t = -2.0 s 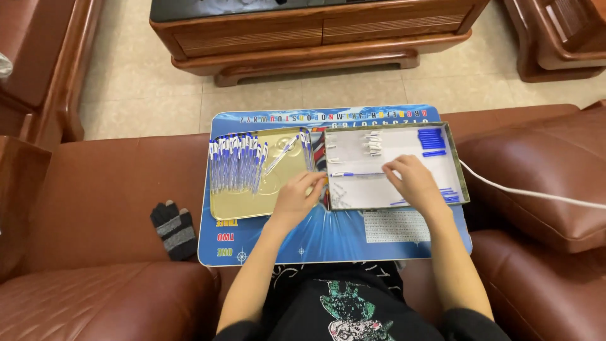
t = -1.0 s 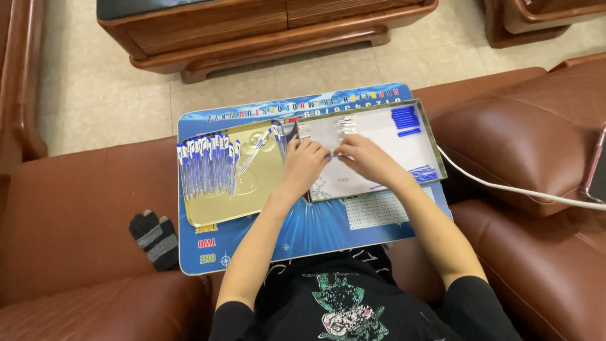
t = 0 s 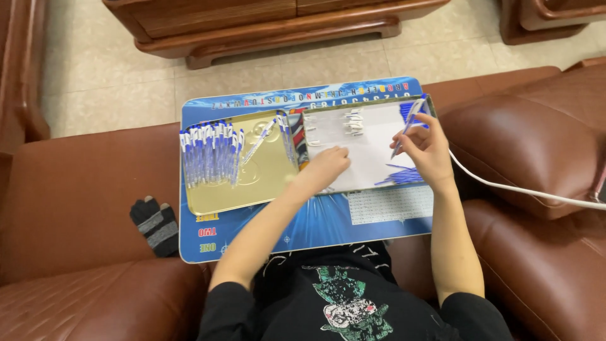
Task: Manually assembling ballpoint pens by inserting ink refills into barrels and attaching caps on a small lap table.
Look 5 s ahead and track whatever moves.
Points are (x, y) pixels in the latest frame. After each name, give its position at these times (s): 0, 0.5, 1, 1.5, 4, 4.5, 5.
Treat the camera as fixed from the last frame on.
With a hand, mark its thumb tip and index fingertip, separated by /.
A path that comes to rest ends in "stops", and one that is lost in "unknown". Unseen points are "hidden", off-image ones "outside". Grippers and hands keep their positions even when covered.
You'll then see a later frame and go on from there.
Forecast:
blue and white ballpoint pen: (407, 128) (428, 121) (403, 134) (391, 152) (390, 202) (353, 206) (360, 203)
clear-barreled ballpoint pen: (259, 141) (259, 141) (259, 141) (259, 141) (258, 140) (319, 169) (315, 174)
left hand: (342, 166)/(340, 169) (339, 183)/(325, 182) (314, 156)/(316, 154) (263, 143)/(264, 132) (246, 124)/(263, 114) (310, 171)/(304, 162) (309, 180)/(301, 173)
right hand: (401, 139)/(414, 115) (415, 132)/(463, 98) (395, 142)/(435, 103) (370, 138)/(380, 147) (401, 185)/(348, 147) (322, 178)/(321, 172) (321, 177)/(319, 176)

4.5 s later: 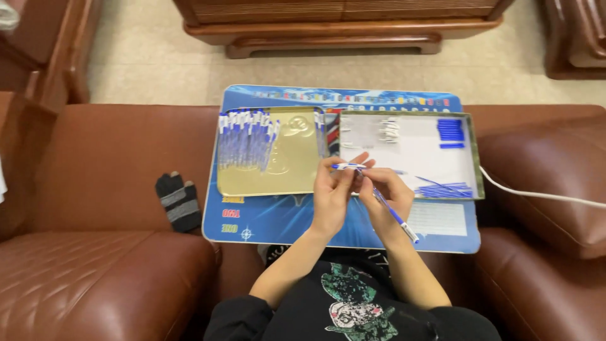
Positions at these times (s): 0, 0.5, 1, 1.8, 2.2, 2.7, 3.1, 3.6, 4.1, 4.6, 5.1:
blue and white ballpoint pen: (390, 210) (398, 209) (390, 212) (456, 150) (457, 150) (446, 176) (394, 191) (462, 165) (404, 177) (377, 181) (436, 184)
clear-barreled ballpoint pen: (365, 169) (362, 173) (367, 184) (344, 184) (349, 182) (356, 190) (369, 168) (438, 123) (379, 145) hidden hidden
blue pen plunger: hidden hidden (377, 183) (447, 137) (445, 133) hidden hidden hidden hidden hidden hidden
blue ink refill: hidden hidden hidden hidden hidden hidden (361, 177) (366, 170) (357, 168) (295, 153) (409, 155)
left hand: (352, 170)/(347, 160) (352, 178)/(344, 170) (375, 182)/(372, 177) (357, 178)/(359, 171) (354, 180)/(360, 167) (337, 170)/(339, 166) (357, 182)/(358, 179) (353, 187)/(355, 181) (347, 184)/(350, 177) (310, 172)/(312, 167) (361, 183)/(364, 168)
right hand: (362, 179)/(363, 173) (363, 177)/(361, 176) (370, 182)/(371, 175) (456, 136)/(451, 136) (448, 135)/(448, 133) (431, 152)/(425, 141) (365, 167)/(361, 166) (425, 123)/(416, 124) (368, 155)/(370, 157) (360, 179)/(364, 180) (401, 162)/(398, 154)

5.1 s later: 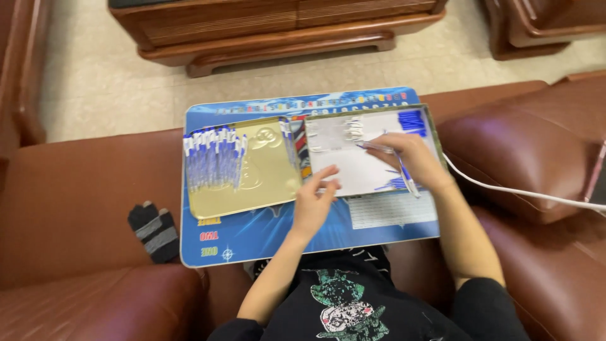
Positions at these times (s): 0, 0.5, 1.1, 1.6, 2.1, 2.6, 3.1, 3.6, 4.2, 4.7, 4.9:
blue and white ballpoint pen: (404, 172) (426, 178) (345, 140) (361, 143) (354, 159) (356, 175) (386, 181) (355, 196) (367, 189) (378, 193) (432, 192)
clear-barreled ballpoint pen: (287, 142) (287, 142) (287, 142) (287, 142) (287, 142) (296, 145) (315, 154) (315, 161) (323, 166) (333, 168) (323, 171)
blue pen plunger: hidden hidden hidden hidden hidden hidden hidden hidden hidden (346, 170) (395, 162)
blue ink refill: (375, 149) (411, 164) hidden hidden hidden hidden hidden hidden hidden hidden hidden
left hand: (334, 182)/(335, 167) (298, 173)/(300, 163) (282, 172)/(285, 164) (286, 156)/(282, 153) (287, 138)/(274, 137) (297, 157)/(297, 142) (319, 158)/(317, 146) (313, 167)/(307, 155) (320, 169)/(314, 160) (339, 168)/(337, 161) (330, 168)/(330, 161)
right hand: (368, 156)/(365, 149) (405, 168)/(404, 164) (338, 127)/(332, 120) (351, 125)/(343, 118) (339, 138)/(334, 134) (336, 154)/(331, 142) (359, 149)/(342, 144) (320, 173)/(316, 166) (327, 167)/(320, 163) (342, 171)/(338, 166) (385, 161)/(381, 156)

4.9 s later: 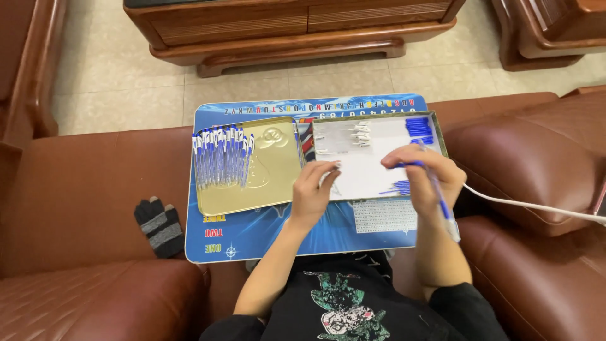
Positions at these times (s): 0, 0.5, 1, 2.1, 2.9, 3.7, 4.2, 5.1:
blue and white ballpoint pen: (439, 196) (365, 177) (421, 148) (379, 175) (390, 148) (401, 184) (433, 182) (352, 192)
clear-barreled ballpoint pen: (330, 171) (299, 168) (301, 178) (357, 132) (354, 132) hidden hidden hidden
blue pen plunger: (404, 165) (411, 145) (415, 135) hidden hidden hidden hidden hidden
blue ink refill: hidden hidden hidden (342, 161) (311, 182) (367, 157) (415, 180) hidden
left hand: (338, 168)/(338, 162) (300, 165)/(297, 157) (294, 167)/(285, 152) (335, 174)/(337, 170) (309, 174)/(310, 170) (336, 175)/(334, 158) (296, 157)/(293, 142) (279, 168)/(275, 152)
right hand: (394, 164)/(391, 159) (354, 167)/(349, 161) (412, 135)/(410, 133) (348, 142)/(338, 141) (346, 133)/(353, 138) (372, 164)/(366, 160) (407, 173)/(408, 171) (333, 197)/(336, 192)

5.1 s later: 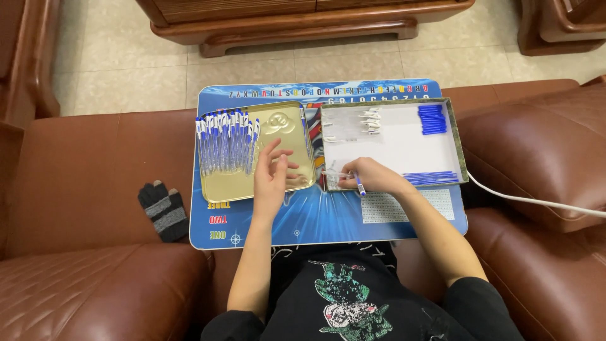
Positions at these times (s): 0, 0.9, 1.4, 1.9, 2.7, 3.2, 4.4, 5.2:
blue and white ballpoint pen: (359, 183) (361, 139) (357, 174) (359, 180) (366, 174) (392, 190) (397, 184) (437, 147)
clear-barreled ballpoint pen: (307, 132) (307, 132) (307, 132) (293, 130) (290, 152) (329, 149) (341, 169) (306, 163)
blue pen plunger: hidden hidden hidden hidden hidden hidden (365, 163) (430, 130)
left hand: (284, 157)/(279, 140) (308, 144)/(304, 138) (302, 132)/(301, 128) (295, 134)/(289, 127) (294, 154)/(293, 143) (326, 149)/(319, 138) (348, 165)/(350, 157) (311, 163)/(309, 153)
right hand: (339, 187)/(342, 182) (352, 122)/(350, 114) (347, 172)/(341, 163) (339, 175)/(335, 169) (345, 161)/(340, 161) (362, 161)/(356, 145) (370, 159)/(365, 157) (439, 139)/(430, 134)

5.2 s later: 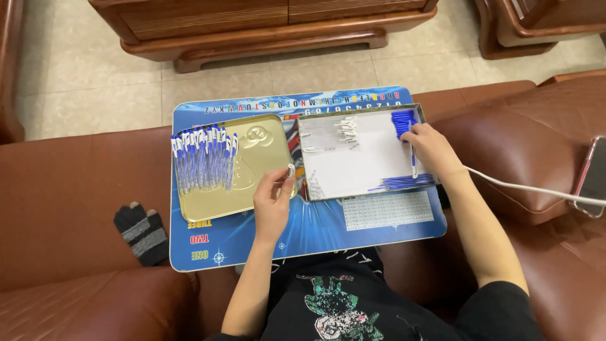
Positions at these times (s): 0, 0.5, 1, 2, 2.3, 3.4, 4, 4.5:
blue and white ballpoint pen: (413, 153) (385, 198) (367, 186) (353, 181) (353, 181) (379, 154) (376, 148) (356, 187)
clear-barreled ballpoint pen: (287, 179) (334, 180) (343, 150) hidden hidden hidden hidden hidden
blue ink refill: hidden hidden (333, 174) (291, 188) (295, 184) (373, 137) hidden hidden
left hand: (291, 178)/(289, 168) (303, 172)/(302, 165) (330, 185)/(334, 180) (291, 189)/(294, 184) (294, 189)/(298, 184) (276, 194)/(286, 188) (274, 197)/(284, 193) (294, 196)/(306, 195)
right hand: (414, 146)/(406, 141) (362, 173)/(351, 162) (333, 161)/(331, 158) (330, 181)/(330, 176) (324, 179)/(324, 176) (364, 148)/(357, 141) (377, 141)/(365, 136) (352, 181)/(350, 176)

